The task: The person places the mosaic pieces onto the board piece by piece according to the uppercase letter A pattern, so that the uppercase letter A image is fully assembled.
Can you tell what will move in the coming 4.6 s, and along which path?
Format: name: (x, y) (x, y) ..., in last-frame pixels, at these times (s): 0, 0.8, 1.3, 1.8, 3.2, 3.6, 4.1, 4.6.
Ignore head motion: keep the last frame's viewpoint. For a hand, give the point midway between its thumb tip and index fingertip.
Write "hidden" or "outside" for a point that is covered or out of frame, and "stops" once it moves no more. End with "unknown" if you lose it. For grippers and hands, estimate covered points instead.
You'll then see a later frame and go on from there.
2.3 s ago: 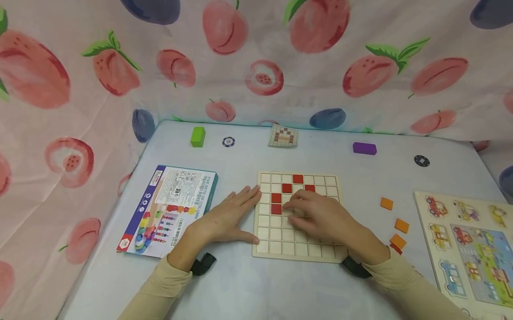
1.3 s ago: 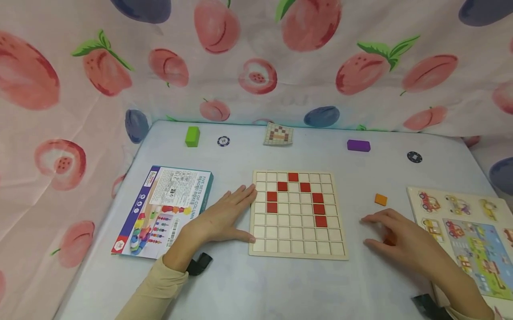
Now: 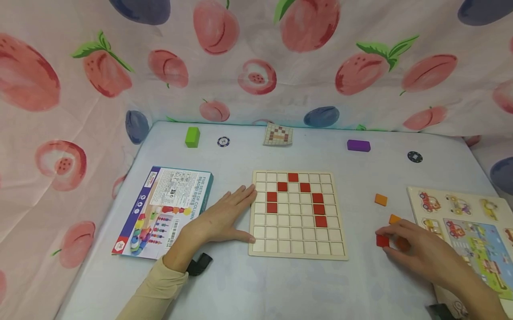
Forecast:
red square mosaic tile: (382, 240) (327, 220) (288, 217) (272, 220) stops
right hand: (380, 245) (327, 224) (288, 219) (273, 223) (329, 209) (372, 201) stops

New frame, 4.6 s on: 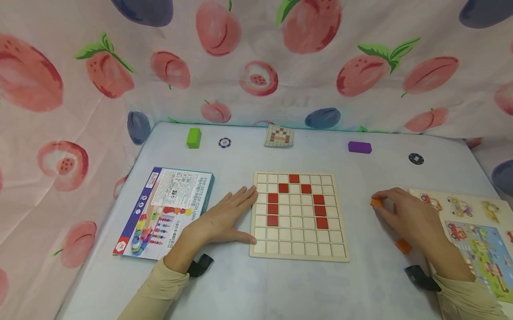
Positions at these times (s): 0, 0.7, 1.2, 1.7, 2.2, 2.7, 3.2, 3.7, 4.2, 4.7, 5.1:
orange square mosaic tile: (376, 203) (324, 202) (289, 212) (283, 211) stops
orange square mosaic tile: (397, 223) (397, 223) (397, 223) (397, 223) (397, 223) (397, 223) (397, 223) (397, 222) (397, 223) (392, 221) (365, 215)
right hand: (373, 203) (323, 203) (288, 212) (284, 213) (295, 213) (328, 213) (371, 218) (387, 220) (391, 223) (389, 223) (362, 214)

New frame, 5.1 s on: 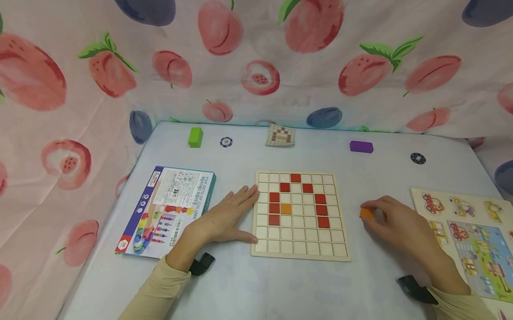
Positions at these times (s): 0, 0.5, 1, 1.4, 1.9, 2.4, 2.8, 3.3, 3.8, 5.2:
orange square mosaic tile: (366, 214) (316, 210) (296, 209) stops
orange square mosaic tile: (405, 246) (405, 246) (405, 246) (405, 246) (405, 246) (405, 246) (405, 246) (405, 246) (407, 242) (308, 209)
right hand: (363, 214) (316, 209) (299, 215) (300, 215) (319, 217) (352, 223) (374, 232) (397, 243) (405, 242) (306, 210)

